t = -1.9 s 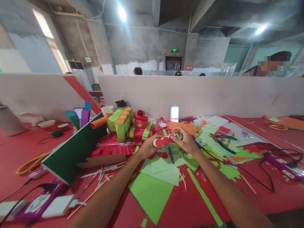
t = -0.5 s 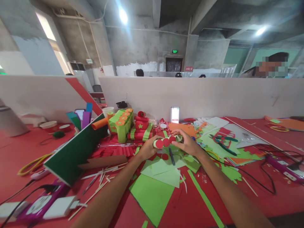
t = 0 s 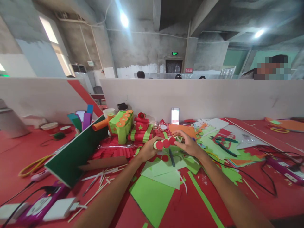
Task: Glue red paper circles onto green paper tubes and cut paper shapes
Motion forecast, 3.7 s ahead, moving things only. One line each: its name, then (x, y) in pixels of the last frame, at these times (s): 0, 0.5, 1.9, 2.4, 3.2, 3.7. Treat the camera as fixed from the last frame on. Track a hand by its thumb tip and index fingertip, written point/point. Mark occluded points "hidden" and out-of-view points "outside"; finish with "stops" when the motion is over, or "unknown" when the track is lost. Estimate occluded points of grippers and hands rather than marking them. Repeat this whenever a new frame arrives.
right hand: (175, 143)/(173, 135) (177, 143)/(174, 133) (175, 139)/(173, 138) (178, 139)/(178, 142) stops

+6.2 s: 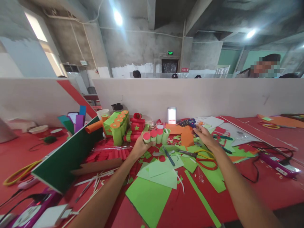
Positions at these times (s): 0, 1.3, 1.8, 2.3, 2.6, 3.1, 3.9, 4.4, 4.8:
blue hot glue gun: (189, 123) (186, 133) (185, 133) (186, 133) (187, 134) (189, 134) (191, 132) stops
right hand: (193, 129)/(192, 129) (182, 135)/(184, 139) (181, 136)/(183, 140) (182, 137)/(186, 142) (183, 137)/(184, 140) (185, 136)/(188, 141) (187, 135)/(191, 140) (189, 135)/(189, 138) (188, 135)/(192, 140)

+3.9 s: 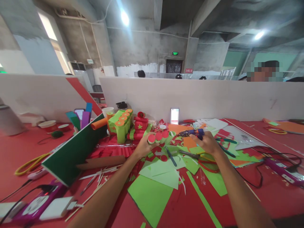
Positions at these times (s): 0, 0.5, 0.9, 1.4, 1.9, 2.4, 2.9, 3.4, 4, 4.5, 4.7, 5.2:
right hand: (190, 136)/(194, 141) (192, 135)/(192, 139) (191, 136)/(195, 141) (191, 136)/(195, 142) (191, 135)/(194, 140) (190, 135)/(192, 140) (188, 134)/(190, 139) (186, 135)/(188, 139) (192, 134)/(193, 138) stops

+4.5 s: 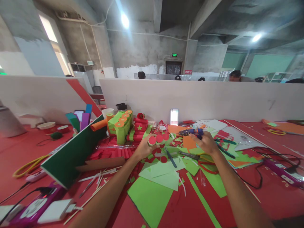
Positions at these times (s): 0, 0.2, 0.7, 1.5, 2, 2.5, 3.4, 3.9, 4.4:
blue hot glue gun: (194, 132) (193, 132) (196, 132) (191, 134) (192, 135) (191, 134) (193, 137) (193, 139) (191, 140)
right hand: (191, 136)/(192, 140) (191, 136)/(193, 140) (193, 136)/(193, 140) (187, 136)/(188, 140) (189, 138)/(190, 142) (187, 137)/(191, 142) (194, 147)/(195, 146) (192, 147)/(195, 145) (181, 151)/(184, 150)

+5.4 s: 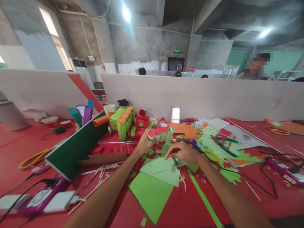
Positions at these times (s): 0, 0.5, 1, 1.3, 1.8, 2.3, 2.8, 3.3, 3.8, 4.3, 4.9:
row of green paper tubes: (161, 134) (162, 136) (162, 136) (151, 126) (147, 122) (151, 126) stops
red paper circle: (168, 156) (179, 131) hidden hidden hidden hidden hidden hidden hidden hidden hidden
left hand: (160, 140)/(157, 133) (162, 142)/(160, 135) (161, 141)/(159, 134) (152, 130)/(149, 126) (145, 125)/(139, 121) (151, 131)/(146, 125) stops
right hand: (169, 156)/(168, 157) (184, 133)/(182, 132) (185, 132)/(182, 130) (189, 130)/(186, 128) (188, 130)/(185, 128) (184, 133)/(182, 132) (176, 158)/(173, 159) (170, 155)/(168, 157) (169, 149)/(167, 151) (172, 149)/(165, 147) (167, 143)/(166, 143)

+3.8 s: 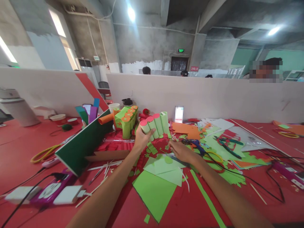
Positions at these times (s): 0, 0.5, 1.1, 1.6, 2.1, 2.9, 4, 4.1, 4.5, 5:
row of green paper tubes: (155, 125) (155, 125) (156, 126) (164, 133) (158, 128) (167, 137) stops
red paper circle: hidden hidden hidden (180, 131) (184, 131) (180, 132) (180, 134) (180, 133) (180, 136) (178, 138)
left hand: (155, 129)/(150, 123) (156, 129)/(150, 123) (156, 130)/(151, 124) (162, 138)/(159, 131) (158, 132)/(153, 126) (166, 142)/(163, 135) stops
right hand: (172, 149)/(170, 150) (175, 148)/(168, 146) (170, 142)/(169, 142) (183, 134)/(182, 133) (187, 132)/(187, 131) (186, 135)/(182, 133) (186, 140)/(179, 135) (185, 141)/(178, 136) (179, 143)/(182, 126) (178, 142)/(175, 133)

